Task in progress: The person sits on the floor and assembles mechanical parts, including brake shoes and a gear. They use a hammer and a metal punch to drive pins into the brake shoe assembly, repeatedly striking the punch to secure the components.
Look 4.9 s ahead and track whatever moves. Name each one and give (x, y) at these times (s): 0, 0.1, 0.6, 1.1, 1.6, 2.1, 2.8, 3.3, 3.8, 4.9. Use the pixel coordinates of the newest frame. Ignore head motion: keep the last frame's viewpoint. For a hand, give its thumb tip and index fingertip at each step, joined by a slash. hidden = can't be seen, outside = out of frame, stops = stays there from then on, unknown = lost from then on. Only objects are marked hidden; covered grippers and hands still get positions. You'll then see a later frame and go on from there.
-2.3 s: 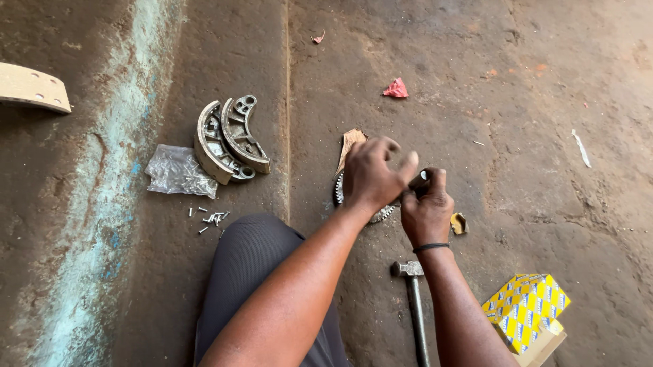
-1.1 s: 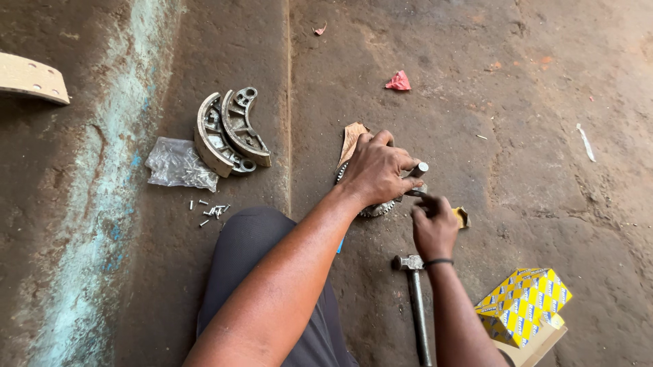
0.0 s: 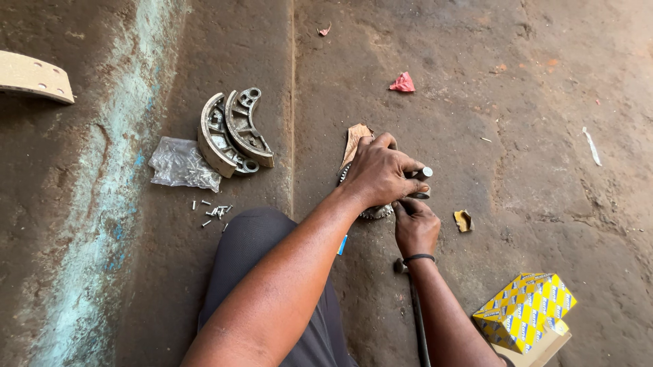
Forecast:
steel-handled hammer: (415, 300) (415, 300) (415, 300) (415, 300) (421, 297) (422, 297) (488, 200) (462, 217) (461, 218) (455, 215)
right hand: (396, 202)/(400, 198) (397, 201)/(402, 198) (396, 200)/(402, 202) (410, 215)/(416, 209) (414, 277)/(431, 278) (412, 281)/(425, 279) (476, 178)/(478, 170) (447, 188)/(451, 188) (445, 185)/(446, 190) (450, 184)/(455, 179)

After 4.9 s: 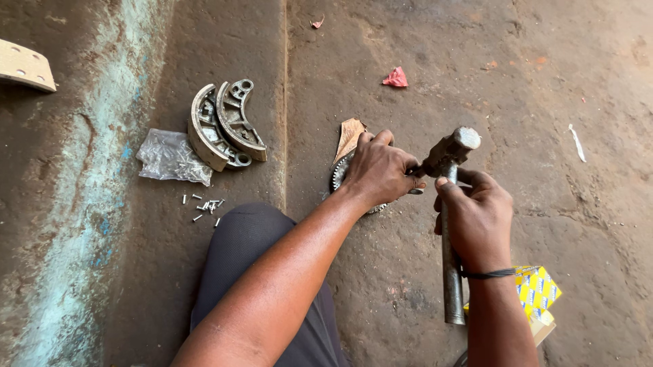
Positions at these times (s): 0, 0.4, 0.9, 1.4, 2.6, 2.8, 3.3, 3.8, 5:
steel-handled hammer: (450, 209) (516, 184) (436, 231) (405, 299) (405, 299) (405, 299) (405, 299) (405, 299) (420, 286)
metal punch: (415, 171) (420, 170) (477, 324) (477, 324) (436, 191) (424, 184) (425, 177) (423, 178) (428, 171)
left hand: (427, 183)/(416, 178) (426, 183)/(417, 174) (411, 163)/(399, 162) (418, 155)/(406, 153) (415, 165)/(415, 146) (406, 166)/(415, 152) (410, 180)/(420, 161) (418, 185)/(422, 174) (432, 182)/(414, 182)
right hand: (444, 179)/(448, 174) (496, 166)/(510, 152) (430, 212)/(443, 207) (456, 291)/(460, 294) (453, 190)/(455, 185) (432, 180)/(436, 167) (420, 177)/(428, 161) (423, 180)/(429, 167) (414, 271)/(419, 274)

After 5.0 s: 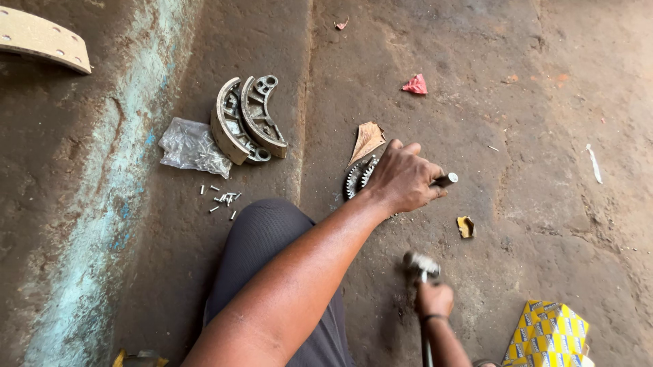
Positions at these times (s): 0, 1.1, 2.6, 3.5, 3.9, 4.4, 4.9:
steel-handled hammer: (424, 296) hidden (413, 306) stops
metal punch: (445, 180) (445, 179) (404, 258) stops
curved metal brake shoe: hidden hidden (429, 193) (416, 175) (419, 182) (415, 189) (413, 192)
left hand: (449, 192)/(430, 191) (447, 189)/(431, 190) (382, 138)/(397, 153) (376, 125)/(376, 112) (406, 142)/(410, 109) (426, 124)/(420, 151) (442, 143)/(419, 167)
right hand: (420, 280)/(424, 284) (594, 190)/(610, 165) (463, 187)/(485, 166) (447, 194)/(450, 175) (433, 194)/(428, 193) (426, 203)/(428, 199) (429, 210)/(427, 203)

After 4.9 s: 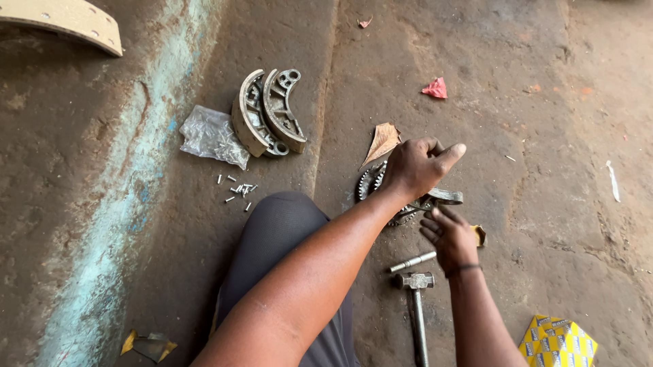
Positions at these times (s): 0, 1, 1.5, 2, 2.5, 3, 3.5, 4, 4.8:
metal punch: (412, 262) (447, 221) (456, 200) (458, 190) (466, 197) stops
curved metal brake shoe: (428, 197) (428, 198) (429, 200) (427, 198) (439, 198) (438, 202) (443, 204) (436, 209) (425, 217)
left hand: (462, 150)/(435, 172) (456, 167)/(436, 162) (455, 177)/(438, 166) (446, 195)/(446, 181) (461, 214)/(455, 195) (468, 203)/(465, 190) (470, 208)/(452, 201) (470, 207)/(445, 208) (464, 207)/(448, 202)
right hand: (440, 216)/(438, 209) (459, 213)/(470, 202) (465, 192)/(481, 182) (455, 190)/(471, 184) (455, 195)/(472, 196) (473, 203)/(469, 191) (479, 194)/(474, 191) (445, 250)/(452, 245) (412, 228)/(418, 212)

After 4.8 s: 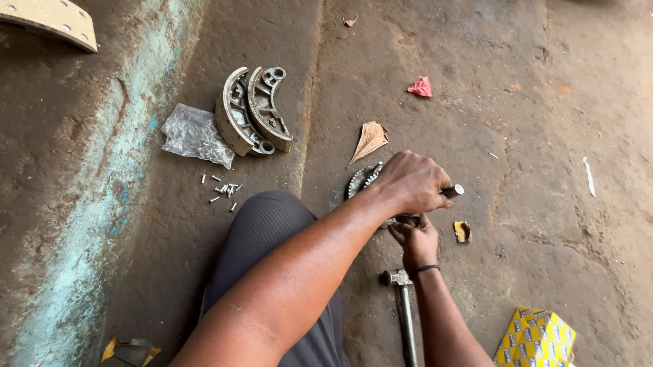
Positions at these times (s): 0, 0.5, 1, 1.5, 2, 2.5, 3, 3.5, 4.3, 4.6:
steel-handled hammer: (406, 309) (406, 309) (406, 309) (406, 309) (409, 305) (495, 244) (505, 228) (503, 232) stops
left hand: (449, 204)/(434, 199) (442, 204)/(436, 192) (442, 206)/(437, 192) (443, 204)/(437, 196) (446, 208)/(439, 197) (449, 201)/(434, 199) (444, 207)/(430, 204) (441, 208)/(433, 201) (445, 201)/(424, 204) (433, 203)/(429, 197)
right hand: (399, 225)/(405, 209) (406, 224)/(408, 208) (404, 224)/(408, 208) (402, 239)/(412, 222) (397, 299)/(415, 292) (489, 226)/(489, 226) (486, 220)/(500, 209) (486, 219)/(497, 215) (574, 225)/(581, 214) (483, 230)/(500, 223)

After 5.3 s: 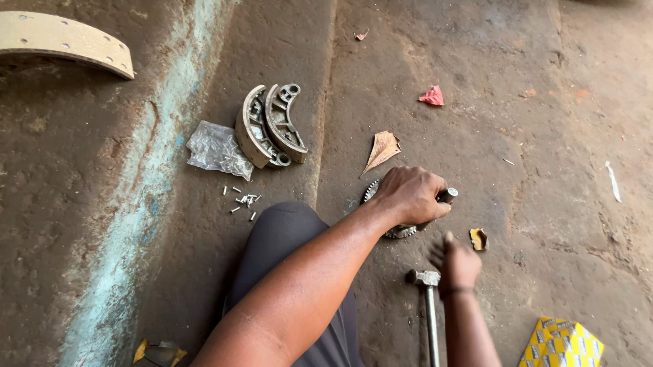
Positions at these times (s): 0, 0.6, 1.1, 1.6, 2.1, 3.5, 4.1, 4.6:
metal punch: (446, 195) (450, 172) (399, 156) (396, 229) (394, 255) hidden hidden hidden
curved metal brake shoe: (418, 216) (418, 207) (427, 237) (441, 223) (442, 219) (436, 223) (433, 223) (429, 231)
left hand: (443, 205)/(433, 206) (442, 151)/(435, 162) (402, 159)/(406, 169) (429, 206)/(412, 206) (439, 196)/(455, 215) (459, 207)/(454, 221) (452, 214)/(425, 216) (448, 226)/(426, 221)
right hand: (450, 237)/(441, 241) (431, 224)/(423, 219) (433, 238)/(423, 227) (453, 209)/(442, 204) (475, 195)/(464, 192) (465, 216)/(446, 205) (452, 216)/(449, 216) (447, 228)/(442, 223)

